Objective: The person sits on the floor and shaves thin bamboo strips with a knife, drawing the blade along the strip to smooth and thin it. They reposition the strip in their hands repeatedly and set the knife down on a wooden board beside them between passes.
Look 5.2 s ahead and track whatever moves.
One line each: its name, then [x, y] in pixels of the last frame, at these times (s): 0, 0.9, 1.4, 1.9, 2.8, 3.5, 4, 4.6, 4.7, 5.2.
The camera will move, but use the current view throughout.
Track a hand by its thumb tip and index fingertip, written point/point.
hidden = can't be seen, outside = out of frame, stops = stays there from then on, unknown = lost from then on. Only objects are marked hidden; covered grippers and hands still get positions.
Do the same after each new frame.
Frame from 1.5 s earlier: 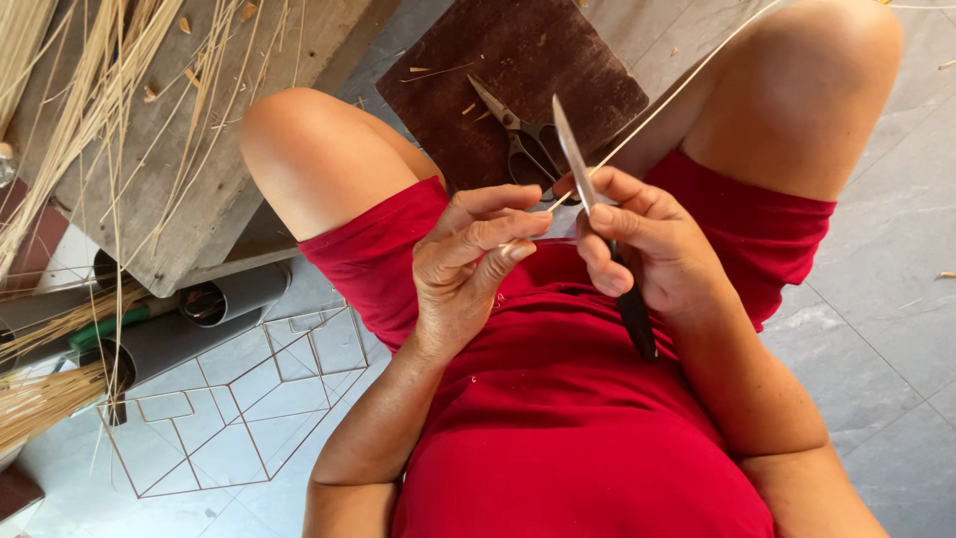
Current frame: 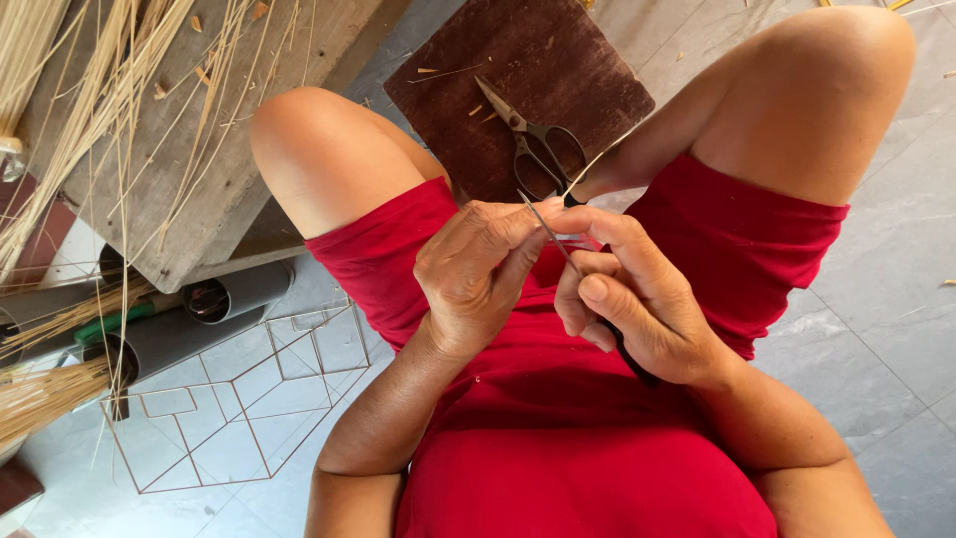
black-handled knife: [586, 281] [617, 290] [639, 367] hidden hidden hidden hidden hidden hidden hidden
long thin bamboo strip: [589, 166] [608, 147] [643, 126] hidden hidden hidden hidden hidden hidden hidden
left hand: [545, 225]/[547, 211] [558, 222]/[554, 201] [546, 222]/[531, 206] [630, 216]/[652, 191] unknown
right hand: [592, 276]/[560, 220] [626, 262]/[568, 205] [668, 368]/[580, 221] unknown

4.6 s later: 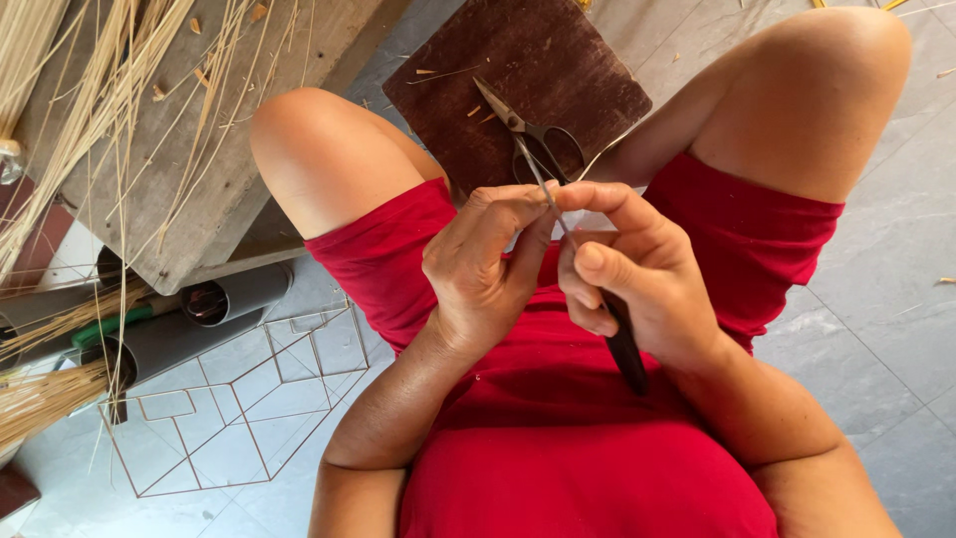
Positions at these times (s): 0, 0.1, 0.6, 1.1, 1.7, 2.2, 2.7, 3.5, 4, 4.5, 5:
black-handled knife: [583, 265] [604, 261] [688, 192] [786, 113] hidden [649, 239] [721, 290] hidden hidden hidden hidden
long thin bamboo strip: [595, 160] [615, 148] outside outside hidden [631, 113] outside hidden hidden hidden hidden
left hand: [551, 208]/[547, 208] [561, 196]/[550, 198] [593, 106]/[586, 99] outside unknown
right hand: [592, 249]/[561, 199] [610, 234]/[569, 195] [694, 140]/[639, 88] [807, 39]/outside unknown

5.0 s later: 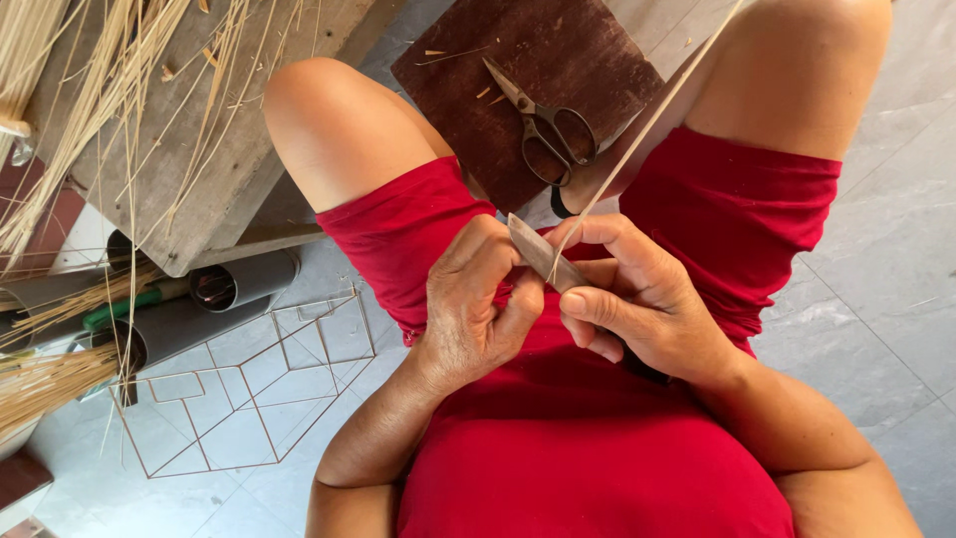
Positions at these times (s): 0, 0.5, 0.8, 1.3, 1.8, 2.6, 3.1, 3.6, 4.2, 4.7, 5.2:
black-handled knife: [586, 296] [568, 279] [594, 230] [530, 215] [568, 93] [363, 168] [222, 70] hidden hidden hidden hidden
long thin bamboo strip: [642, 138] [614, 120] [622, 117] [592, 16] [542, 43] [388, 14] outside hidden hidden hidden hidden
left hand: [528, 265]/[531, 265] [525, 273]/[531, 270] [509, 282]/[511, 282] [479, 231]/[473, 240] [309, 290]/[313, 301] [220, 276]/[248, 258] outside/[93, 247] unknown
right hand: [571, 290]/[554, 243] [559, 276]/[552, 254] [577, 215]/[572, 191] [510, 208]/[505, 177] [550, 59]/[561, 19] [330, 156]/[326, 99] [173, 83]/[174, 35] unknown

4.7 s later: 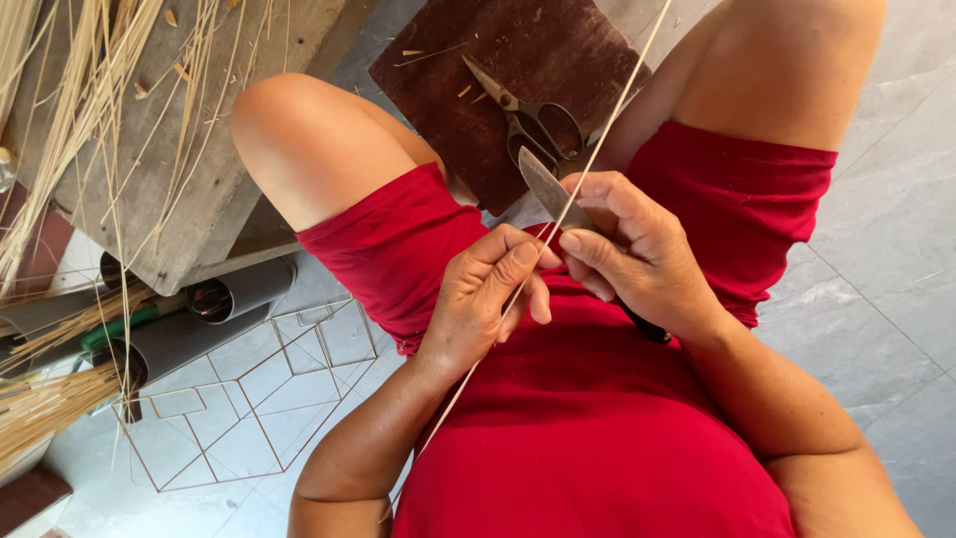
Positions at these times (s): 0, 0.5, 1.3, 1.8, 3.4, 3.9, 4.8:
black-handled knife: [592, 242] [585, 242] [565, 258] [552, 266] [522, 273] [529, 245] [523, 267]
long thin bamboo strip: [556, 227] [552, 245] [536, 279] [518, 286] [499, 280] [501, 253] [507, 181]
left hand: [521, 245]/[546, 269] [516, 250]/[543, 260] [490, 231]/[511, 238] [505, 264]/[519, 266] unknown
right hand: [569, 234]/[562, 194] [562, 241]/[591, 198] [544, 261]/[551, 231] [532, 269]/[546, 231] [507, 284]/[504, 261] [517, 252]/[515, 225] [505, 262]/[483, 231]

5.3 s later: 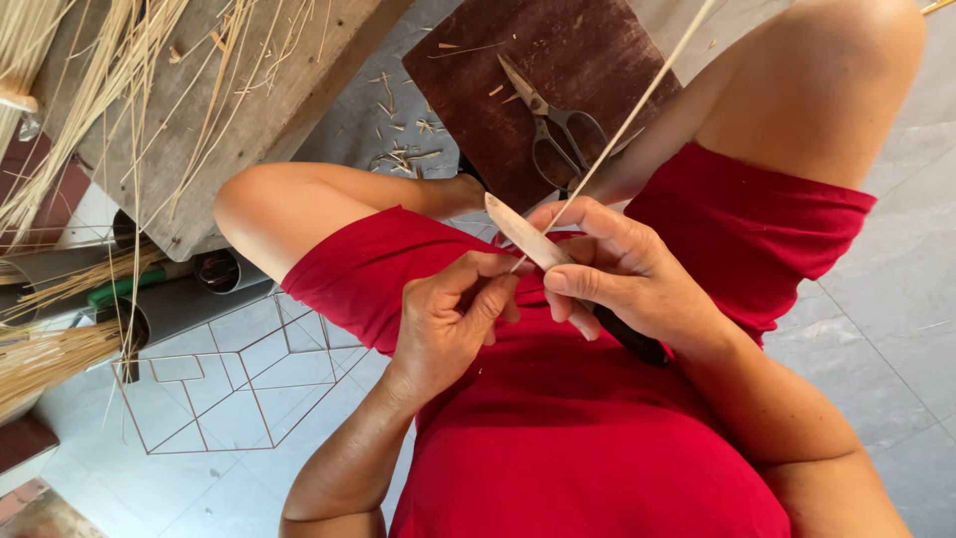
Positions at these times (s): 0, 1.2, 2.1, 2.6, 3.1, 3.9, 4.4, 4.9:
black-handled knife: [574, 278] [615, 296] [621, 304] [661, 266] [631, 290] [636, 301] [617, 291] [665, 245]
long thin bamboo strip: [606, 152] [671, 181] [660, 199] [667, 205] [659, 173] [673, 173] [665, 200] [674, 201]
left hand: [507, 279]/[518, 266] [553, 285]/[555, 273] [555, 274]/[558, 262] [552, 278]/[560, 263] [567, 253]/[574, 240] [569, 253]/[572, 246] [573, 266]/[573, 260] [572, 277]/[577, 267]
right hand: [551, 267]/[525, 227] [597, 285]/[576, 258] [602, 283]/[563, 229] [638, 248]/[609, 221] [616, 270]/[584, 216] [625, 289]/[586, 213] [619, 280]/[573, 236] [652, 241]/[615, 218]

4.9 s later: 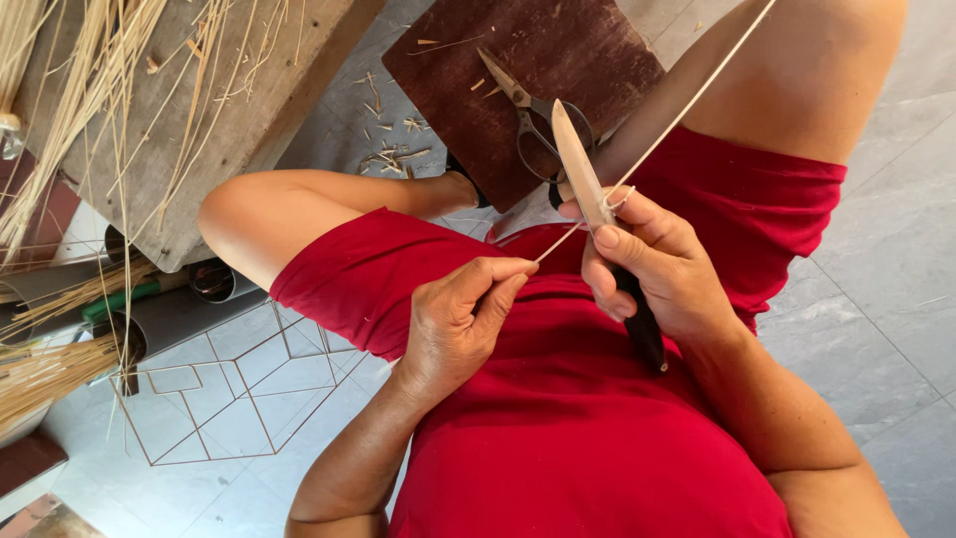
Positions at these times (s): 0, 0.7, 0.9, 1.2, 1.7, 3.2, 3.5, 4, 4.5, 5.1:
black-handled knife: [608, 236] [658, 198] [659, 195] [573, 248] [612, 221] [641, 187] [683, 154] [569, 243] [759, 113] [556, 221]
long thin bamboo strip: [609, 193] [609, 188] [619, 184] [596, 176] [621, 169] [619, 167] [643, 140] [583, 124] [523, 97] [504, 103]
left hand: [524, 276]/[528, 266] [472, 283]/[475, 274] [464, 285]/[471, 273] [521, 257]/[535, 252] [475, 281]/[486, 282] [448, 280]/[464, 271] [445, 274]/[465, 259] [485, 233]/[494, 212] [422, 234]/[437, 225] [427, 232]/[439, 217]
right hand: [594, 234]/[560, 215] [656, 186]/[624, 164] [654, 186]/[624, 163] [567, 241]/[536, 229] [613, 208]/[583, 192] [627, 189]/[602, 165] [685, 152]/[656, 113] [562, 253]/[556, 161] [732, 97]/outside [554, 215]/[521, 156]

